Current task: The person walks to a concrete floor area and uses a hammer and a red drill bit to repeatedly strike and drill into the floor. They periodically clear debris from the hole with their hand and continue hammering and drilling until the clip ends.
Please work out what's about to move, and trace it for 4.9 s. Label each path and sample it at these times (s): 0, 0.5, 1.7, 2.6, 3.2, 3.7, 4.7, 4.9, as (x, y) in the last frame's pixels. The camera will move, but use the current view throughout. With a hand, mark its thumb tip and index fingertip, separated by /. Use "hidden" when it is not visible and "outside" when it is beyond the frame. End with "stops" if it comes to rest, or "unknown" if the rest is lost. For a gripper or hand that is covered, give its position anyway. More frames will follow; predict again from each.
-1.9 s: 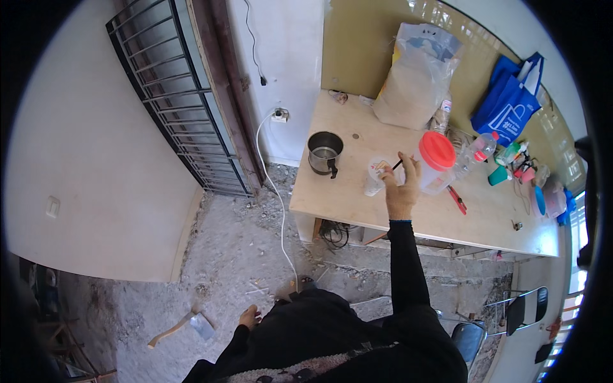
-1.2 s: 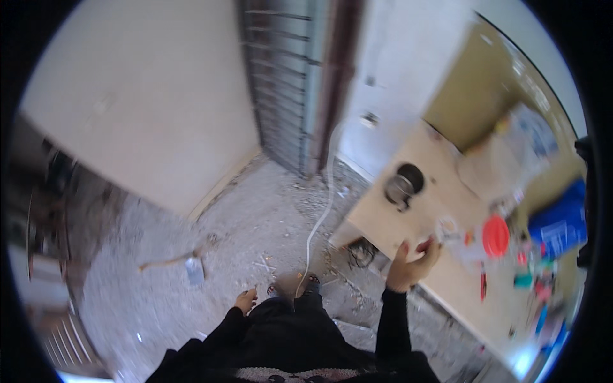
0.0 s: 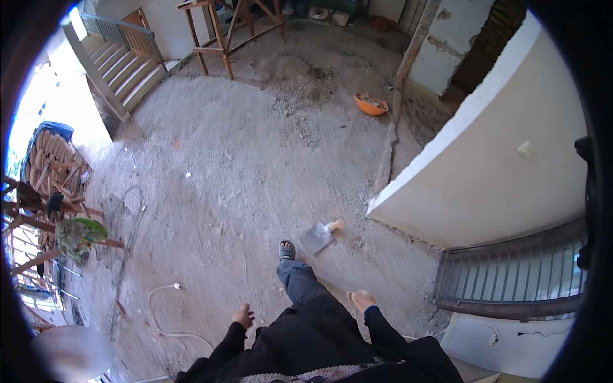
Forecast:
left hand: (247, 303)/(250, 307) (215, 232)/(217, 240) (327, 150)/(326, 156) (364, 122)/(361, 128) (364, 112)/(360, 118) (385, 125)/(380, 129) (452, 149)/(447, 153) (450, 158)/(444, 162)
right hand: (350, 292)/(352, 296) (314, 224)/(319, 227) (356, 149)/(358, 158) (373, 166)/(366, 170) (395, 130)/(390, 136) (408, 119)/(408, 124) (461, 165)/(456, 170) (472, 169)/(468, 174)

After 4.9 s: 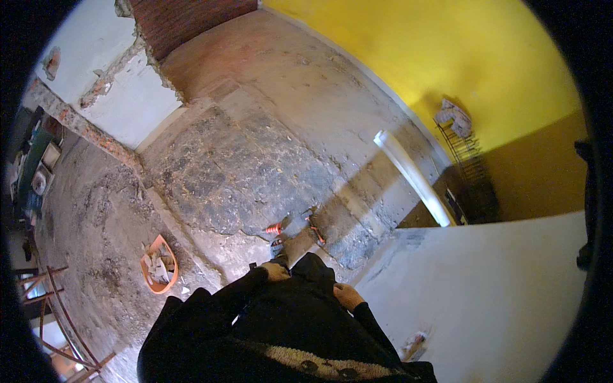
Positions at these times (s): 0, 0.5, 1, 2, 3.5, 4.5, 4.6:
sledge hammer with orange and black handle: (313, 226) (313, 226) (313, 226) (313, 226) (313, 201) (271, 221) (268, 224)
chisel with red hand guard: (274, 229) (274, 229) (274, 229) (274, 229) (267, 232) (260, 256) (263, 256)
left hand: (288, 281)/(286, 278) (289, 276)/(286, 279) (296, 271)/(300, 273) (342, 268)/(328, 286) (287, 237)/(279, 224) (262, 252)/(258, 254) (266, 252)/(262, 255)
right hand: (332, 288)/(331, 290) (335, 260)/(342, 262) (338, 238)/(344, 241) (338, 232)/(346, 225) (325, 204)/(322, 199) (278, 224)/(278, 224) (277, 227)/(275, 227)

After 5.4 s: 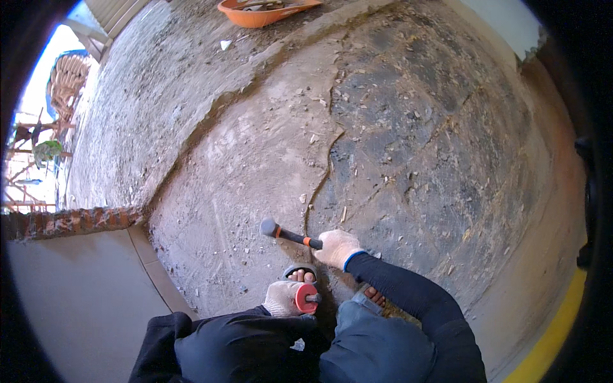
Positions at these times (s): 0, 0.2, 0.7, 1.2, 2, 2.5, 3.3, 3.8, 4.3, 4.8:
sledge hammer with orange and black handle: (285, 234) (247, 231) (257, 164) (365, 185) (393, 233) (367, 235) (403, 234) (398, 223) (363, 221) (392, 220)
chisel with red hand guard: (306, 298) (310, 297) (314, 297) (333, 232) (353, 198) (362, 194) (357, 200) stops
left hand: (297, 282)/(303, 273) (304, 293)/(305, 278) (310, 294)/(306, 284) (292, 215)/(283, 215) (317, 205)/(331, 186) (335, 204)/(345, 181) (328, 212)/(344, 185) (330, 212)/(344, 191) (335, 211)/(346, 194) (334, 208)/(343, 192)
right hand: (309, 252)/(317, 247) (295, 253)/(300, 247) (298, 202)/(310, 200) (358, 227)/(364, 229) (373, 259)/(374, 263) (352, 263)/(355, 268) (378, 255)/(380, 257) (370, 248)/(377, 254) (352, 255)/(361, 259) (367, 250)/(378, 253)

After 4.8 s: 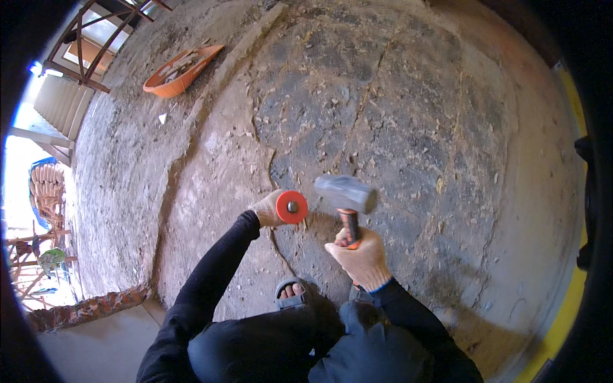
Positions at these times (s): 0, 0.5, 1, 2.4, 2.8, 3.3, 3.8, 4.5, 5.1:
sledge hammer with orange and black handle: (348, 208) (359, 203) (347, 214) (351, 208) (337, 217) (337, 220) (340, 215) (322, 221) (344, 223)
chisel with red hand guard: (291, 207) (294, 206) (296, 207) (296, 205) (296, 205) (296, 204) (297, 204) (296, 204) (308, 207)
right hand: (329, 246)/(340, 244) (335, 244)/(346, 242) (328, 252)/(341, 252) (331, 248)/(343, 249) (328, 254)/(337, 255) (326, 258)/(336, 257) (327, 252)/(338, 251) (317, 255)/(329, 255) (331, 261)/(341, 263)

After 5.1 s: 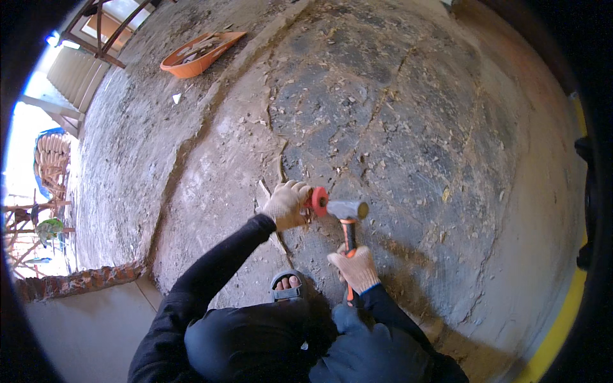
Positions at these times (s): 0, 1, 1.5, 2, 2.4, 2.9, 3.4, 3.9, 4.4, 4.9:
sledge hammer with orange and black handle: (348, 221) (363, 238) stops
long flat concrete shard: (278, 242) (275, 246) (267, 243) (177, 51) (195, 51) (195, 51) (195, 51) (195, 51) (195, 51) hidden
small flat concrete fragment: (274, 172) (274, 172) (274, 172) (274, 172) (274, 172) (274, 172) (273, 174) (275, 171) (249, 153) (190, 53)
left hand: (307, 217)/(312, 193) (278, 217)/(255, 203) (252, 219)/(253, 219) (182, 89)/(183, 87) (268, 159)/(260, 152) (278, 199)/(261, 179) (288, 193)/(267, 189) (276, 183)/(270, 183) (243, 144)/(245, 144) (287, 162)/(280, 131)
right hand: (331, 257)/(340, 261) (348, 270)/(355, 273) (350, 269)/(357, 270) stops

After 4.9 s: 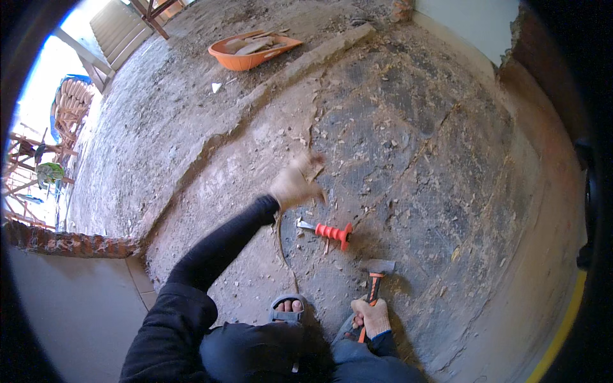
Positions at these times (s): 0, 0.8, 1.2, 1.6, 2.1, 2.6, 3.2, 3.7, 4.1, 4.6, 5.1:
sledge hammer with orange and black handle: (375, 277) (375, 276) (375, 276) (388, 236) (356, 237) (351, 238) (411, 222) (410, 222) (343, 242) (338, 244) (339, 246)
chisel with red hand guard: (329, 232) (280, 196) (273, 207) (294, 221) (302, 227) (302, 226) (303, 227) stops
left hand: (320, 189)/(321, 156) (291, 200)/(290, 197) (283, 215)/(282, 207) (303, 229)/(300, 218) (309, 233)/(307, 220) (309, 232)/(309, 219) (308, 233)/(308, 220) (308, 232)/(308, 221) (309, 233)/(308, 221) (312, 235)/(310, 222) (312, 237)/(313, 222)
right hand: (354, 304)/(361, 308) (355, 304)/(359, 307) (353, 303)/(359, 306) (358, 270)/(366, 274) (335, 275)/(345, 276) (336, 275)/(345, 275) (364, 258)/(373, 264) (364, 261)/(372, 266) (326, 277)/(337, 279) (325, 277)/(335, 281) (326, 274)/(333, 275)

